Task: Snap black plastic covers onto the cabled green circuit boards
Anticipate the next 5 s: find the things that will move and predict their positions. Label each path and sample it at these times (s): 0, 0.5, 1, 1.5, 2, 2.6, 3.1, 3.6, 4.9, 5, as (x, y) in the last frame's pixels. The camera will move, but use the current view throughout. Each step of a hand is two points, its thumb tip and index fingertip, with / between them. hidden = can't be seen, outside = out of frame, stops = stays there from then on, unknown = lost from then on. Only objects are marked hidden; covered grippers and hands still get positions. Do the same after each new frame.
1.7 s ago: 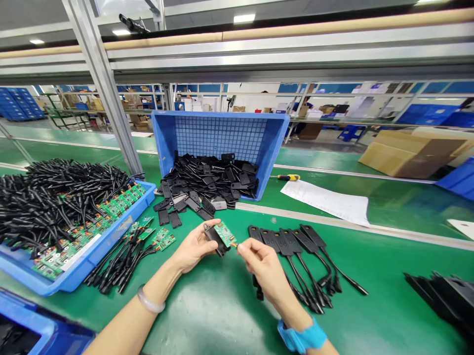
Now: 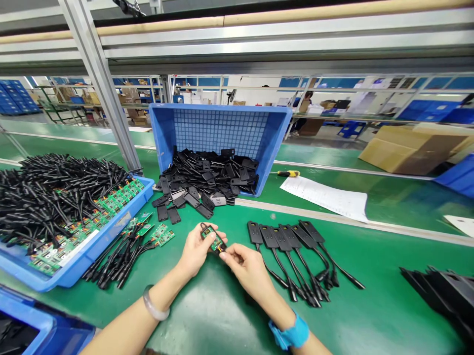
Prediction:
green circuit board with cables: (213, 239) (213, 240) (216, 246) (220, 254) (218, 254) (215, 244) (215, 235) (216, 233) hidden hidden
black plastic case base: (213, 238) (213, 239) (216, 246) (220, 254) (218, 254) (215, 244) (215, 235) (216, 233) (224, 245) (223, 241)
black plastic cover: hidden hidden hidden hidden hidden hidden (217, 200) (232, 211) (248, 209) (248, 209)
left hand: (219, 231)/(216, 228) (218, 233)/(215, 229) (226, 242)/(224, 240) (226, 259)/(229, 261) (225, 261)/(229, 263) (226, 238)/(223, 234) (228, 244)/(223, 233) (228, 243)/(222, 233) (238, 256)/(234, 241) (237, 257)/(232, 234)
right hand: (221, 253)/(226, 263) (219, 251)/(225, 263) (226, 249)/(227, 256) (227, 250)/(222, 251) (227, 249)/(223, 253) (270, 215)/(268, 218) (227, 202)/(219, 195) (233, 206)/(229, 197) (229, 233)/(225, 235) (225, 236)/(225, 228)

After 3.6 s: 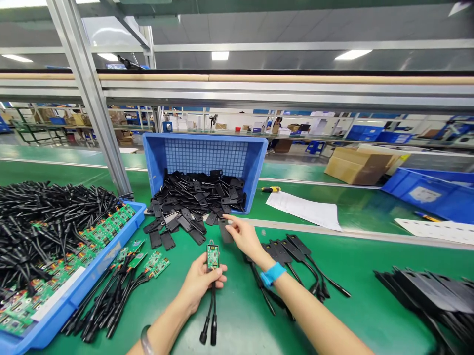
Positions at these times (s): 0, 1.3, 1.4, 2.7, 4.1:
black plastic case base: (213, 257) (222, 270) (221, 265) hidden hidden
black plastic cover: (226, 232) (240, 227) stops
bunch of black cased units with cables: (264, 262) (264, 262) (264, 262) (246, 275) outside
left hand: (227, 267)/(219, 256) (237, 279)/(232, 264) (237, 281)/(228, 256) (216, 280)/(219, 244) (216, 263)/(211, 239)
right hand: (227, 227)/(222, 218) (226, 255)/(222, 258) (223, 260)/(221, 251) (210, 287)/(230, 250) (429, 268)/(467, 258)

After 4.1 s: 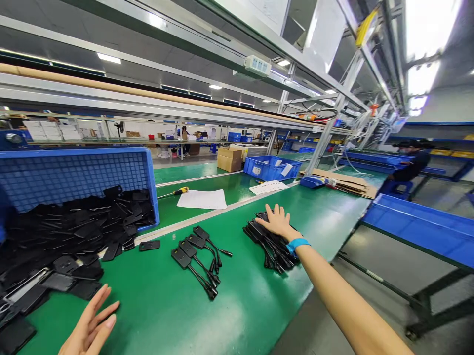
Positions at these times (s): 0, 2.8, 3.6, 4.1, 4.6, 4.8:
bunch of black cased units with cables: (187, 259) (274, 221) hidden hidden hidden hidden
bunch of black cased units with cables: (201, 240) (201, 240) (197, 245) (238, 224) (251, 223) (250, 223)
right hand: (257, 218)/(266, 205) (260, 228)/(265, 209) (199, 252)/(198, 228) (235, 224)/(236, 215) (249, 222)/(248, 216) (248, 223)/(247, 220)

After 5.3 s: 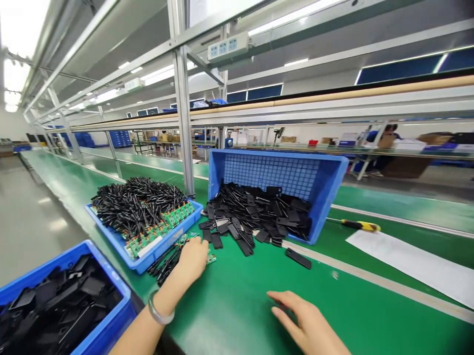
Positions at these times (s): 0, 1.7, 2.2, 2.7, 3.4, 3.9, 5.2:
green circuit board with cables: hidden hidden hidden (277, 281) (266, 280) (266, 283) (267, 284)
black plastic case base: hidden hidden hidden (258, 272) (263, 278) (265, 282) (266, 282)

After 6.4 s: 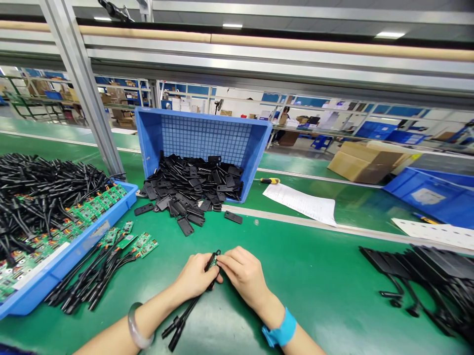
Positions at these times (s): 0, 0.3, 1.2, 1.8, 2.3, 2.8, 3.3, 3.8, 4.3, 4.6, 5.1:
black plastic cover: (233, 217) (233, 217) (233, 217) (231, 221) (215, 255) (215, 258) (227, 246) (261, 245) stops
green circuit board with cables: (213, 263) (212, 264) (207, 251) (206, 245) (210, 249) hidden hidden hidden hidden hidden hidden
black plastic case base: (212, 263) (211, 264) (206, 251) (205, 246) (211, 255) (215, 260) (226, 248) (261, 247) stops
green circuit board with cables: hidden hidden hidden hidden hidden hidden hidden (121, 233) (223, 240) (220, 238) (212, 242)
black plastic case base: hidden hidden hidden hidden hidden hidden (185, 228) (185, 228) (188, 229) (195, 228) (205, 241)
left hand: (218, 268)/(222, 275) (217, 269)/(221, 275) (221, 255)/(217, 248) (219, 255)/(214, 241) (226, 280)/(224, 257) (226, 277)/(226, 262) (223, 279)/(212, 233) (106, 242)/(114, 238) (182, 231)/(191, 231) (186, 233)/(190, 233) (211, 249)/(209, 234)
right hand: (220, 261)/(216, 260) (220, 261)/(217, 262) (254, 213)/(259, 222) (232, 215)/(229, 216) (222, 246)/(223, 242) (222, 243)/(218, 253) (229, 252)/(227, 236) (230, 254)/(224, 244) (229, 244)/(217, 251) (228, 246)/(227, 248) (224, 250)/(223, 251)

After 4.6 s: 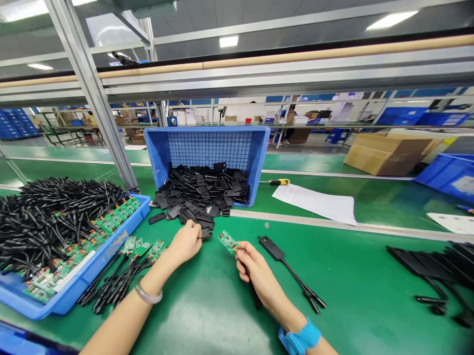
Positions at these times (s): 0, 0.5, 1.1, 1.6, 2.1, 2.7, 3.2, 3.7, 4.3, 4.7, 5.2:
green circuit board with cables: (228, 242) (221, 245) (220, 247) (219, 248) (214, 249) (214, 251) (215, 253) (218, 261) (221, 264) stops
black plastic case base: (205, 234) (214, 246) (217, 246) (218, 248) (214, 249) (214, 251) (215, 252) (219, 261) (221, 264) stops
left hand: (196, 238)/(200, 239) (220, 252)/(217, 238) (221, 250)/(220, 233) (223, 251)/(221, 236) (219, 243)/(216, 240) (218, 244)/(216, 241) (218, 247)/(218, 243) (229, 257)/(227, 255) (226, 271)/(232, 269) stops
right hand: (235, 249)/(236, 252) (232, 253)/(233, 255) (231, 255)/(237, 258) (228, 257)/(234, 263) (220, 264)/(227, 275) (221, 262)/(228, 276) (222, 262)/(229, 275) (227, 258)/(224, 260) (227, 260)/(224, 264) stops

